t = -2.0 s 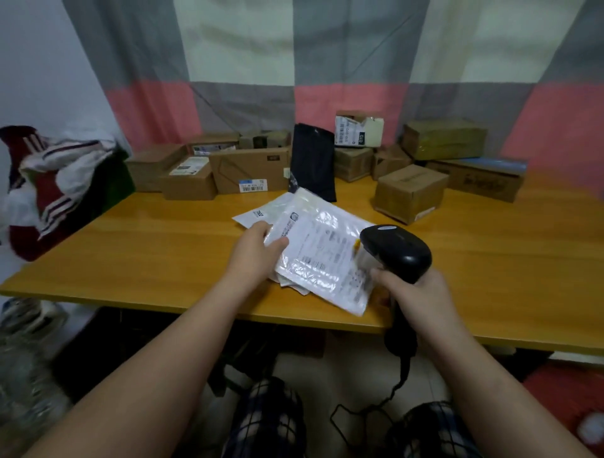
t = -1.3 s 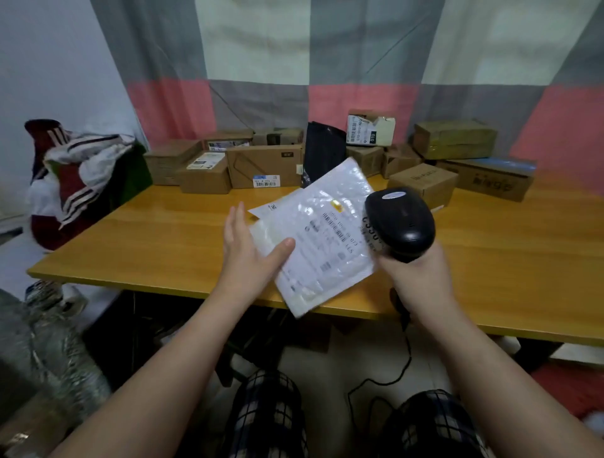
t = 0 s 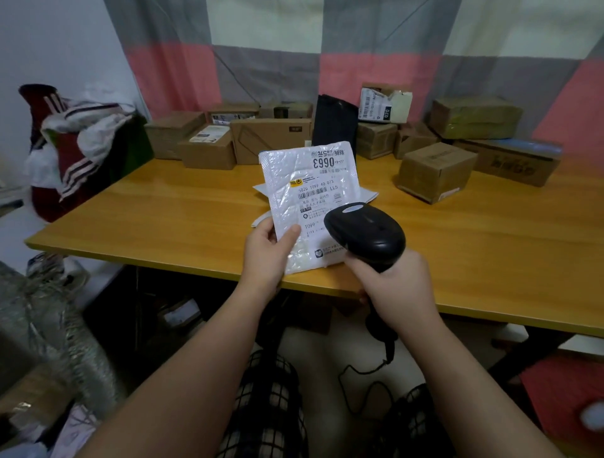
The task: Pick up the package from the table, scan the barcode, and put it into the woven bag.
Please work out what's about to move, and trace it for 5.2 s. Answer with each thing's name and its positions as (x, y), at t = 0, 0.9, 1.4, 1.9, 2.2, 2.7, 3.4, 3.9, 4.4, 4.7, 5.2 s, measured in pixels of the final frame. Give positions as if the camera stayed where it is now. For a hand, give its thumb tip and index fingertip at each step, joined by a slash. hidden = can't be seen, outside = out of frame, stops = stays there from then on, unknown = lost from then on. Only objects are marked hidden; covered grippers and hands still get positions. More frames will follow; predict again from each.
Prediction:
black barcode scanner: (368, 241) (156, 328) (87, 392) (128, 321) (210, 279) (398, 230) (407, 225) (388, 234) (394, 227) (372, 227) (369, 226)
white bubble mailer marked 0663: (310, 205) (29, 337) outside (19, 366) outside stops
white mailer marked 7502: (363, 195) (363, 195) (363, 195) (363, 195) (363, 195) (313, 194) (328, 240) (327, 258) (323, 196) (311, 199) (310, 197)
left hand: (297, 224)/(295, 211) outside outside outside (138, 325)/(129, 306) (336, 233)/(312, 198) (356, 261)/(335, 249) (315, 214)/(283, 203) (286, 182)/(276, 176) (275, 188)/(269, 180) (275, 185)/(270, 178)
right hand: (341, 252)/(353, 260) (131, 361)/(144, 345) (65, 437)/(93, 391) (109, 354)/(118, 326) (179, 297)/(197, 278) (366, 232)/(370, 238) (379, 231)/(383, 222) (362, 241)/(367, 232) (362, 238)/(372, 233) (346, 241)/(354, 244) (343, 244)/(354, 245)

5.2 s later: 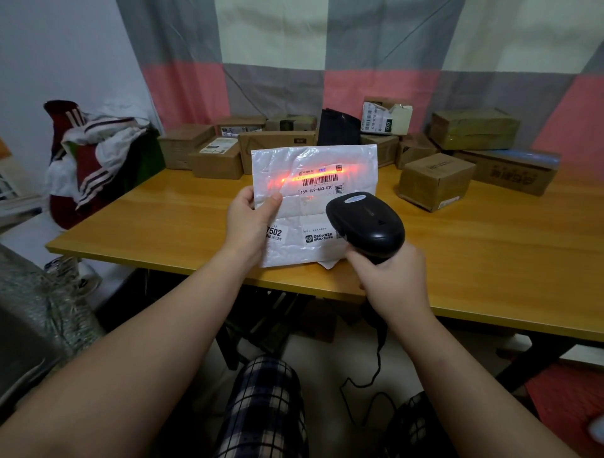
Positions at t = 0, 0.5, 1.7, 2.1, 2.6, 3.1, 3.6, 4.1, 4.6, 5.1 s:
black barcode scanner: (367, 231) (369, 235) (127, 363) (187, 302) (190, 287) (186, 294) (339, 249) (396, 248) (398, 251) (376, 263)
white mailer marked 7502: (313, 205) (312, 206) outside outside outside (5, 429) stops
white mailer with blue sticker: (309, 223) (309, 223) (309, 223) (309, 223) (309, 223) (309, 223) (309, 223) (328, 227) (335, 236) (341, 266)
large gray-green woven bag: (42, 326) (42, 326) outside outside outside (71, 330) stops
left hand: (280, 193)/(275, 187) (278, 197)/(274, 188) outside outside outside (23, 356)/outside (245, 262)/(238, 238) (328, 243)/(294, 238) (308, 213)/(317, 203) (331, 280)/(300, 284)
right hand: (343, 248)/(353, 249) (347, 250)/(356, 257) (113, 396)/(129, 361) (160, 338)/(180, 304) (178, 323)/(190, 282) (178, 325)/(183, 292) (319, 273)/(329, 251) (373, 260)/(383, 248) (371, 265)/(381, 257) (358, 279)/(365, 267)

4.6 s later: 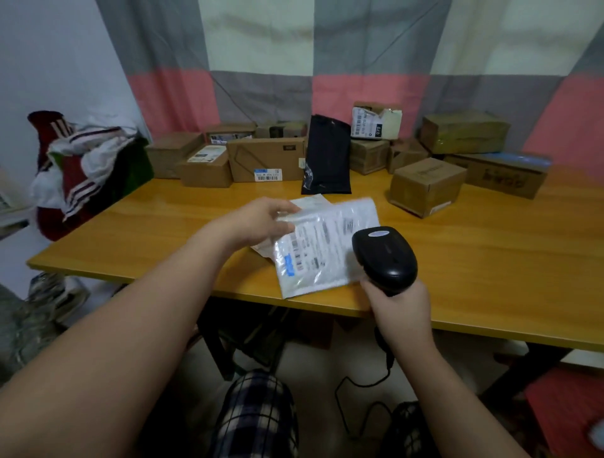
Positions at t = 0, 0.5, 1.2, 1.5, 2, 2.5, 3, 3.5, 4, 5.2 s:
black barcode scanner: (386, 263) (364, 274) (360, 257) (357, 257) (349, 263) (251, 271) outside (34, 364) (247, 279) (383, 274)
white mailer with blue sticker: (323, 247) (329, 279) (304, 236) (297, 242) (291, 243) (185, 249) outside outside outside hidden
white mailer marked 1508: (311, 203) (311, 203) (311, 203) (311, 203) (311, 203) (311, 203) (311, 203) (311, 203) (311, 203) (319, 271)
left hand: (294, 224)/(304, 213) (319, 293)/(288, 296) (272, 183)/(279, 186) (270, 181)/(270, 181) (267, 182)/(266, 183) (167, 234)/(163, 230) outside outside (164, 294)/(162, 288) (270, 249)/(279, 240)
right hand: (359, 277)/(369, 268) (347, 292)/(354, 278) (335, 275)/(352, 269) (328, 272)/(342, 279) (325, 279)/(336, 301) (222, 299)/(238, 288) outside (8, 402)/(32, 377) (228, 300)/(232, 300) (358, 290)/(369, 292)

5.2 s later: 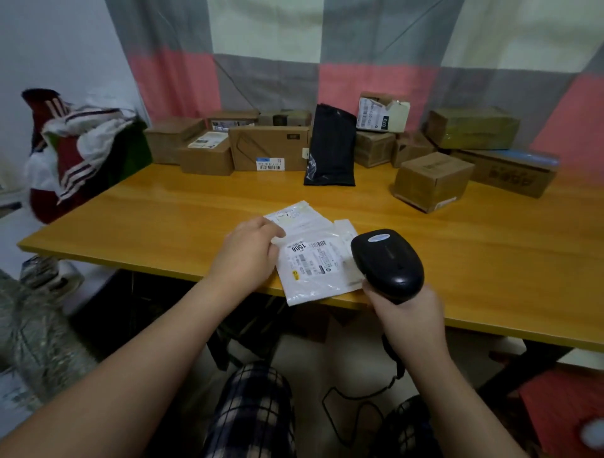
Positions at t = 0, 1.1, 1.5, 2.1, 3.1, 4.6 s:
black barcode scanner: (389, 268) (388, 266) (374, 243) (374, 248) (71, 384) outside
white mailer marked 1508: (319, 264) (329, 235) (312, 207) (310, 209) outside outside
left hand: (273, 239)/(281, 230) (293, 241)/(281, 228) (281, 190)/(277, 176) (279, 189)/(274, 174) outside outside
right hand: (362, 283)/(374, 285) (365, 281)/(375, 283) (352, 261)/(363, 271) (351, 265)/(360, 273) (43, 430)/(65, 388) outside

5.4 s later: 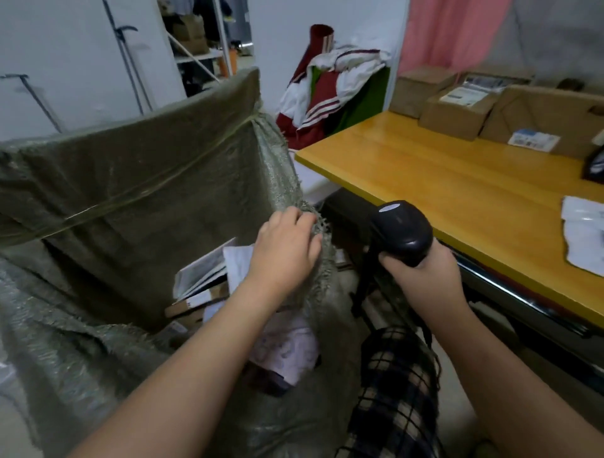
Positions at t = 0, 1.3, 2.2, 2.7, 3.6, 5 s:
black barcode scanner: (401, 233) outside outside outside outside (296, 240)
small white plastic mailer: (585, 234) outside outside outside outside (234, 238)
left hand: (320, 232)/(312, 218) outside outside/(591, 235) outside outside (214, 238)/(211, 239)
right hand: (378, 253)/(390, 236) outside outside outside outside (279, 261)/(295, 254)

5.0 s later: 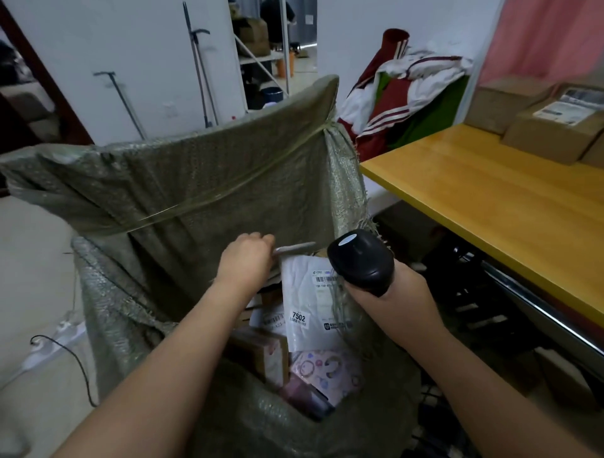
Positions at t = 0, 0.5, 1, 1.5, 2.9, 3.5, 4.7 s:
black barcode scanner: (361, 263) (363, 288) outside outside outside outside outside
small white plastic mailer: (291, 248) (268, 269) hidden hidden hidden hidden hidden
left hand: (271, 246)/(268, 246) (253, 272)/(254, 264) (538, 238)/(523, 225) outside outside outside outside
right hand: (341, 283)/(358, 277) (346, 310)/(365, 306) outside outside outside outside outside

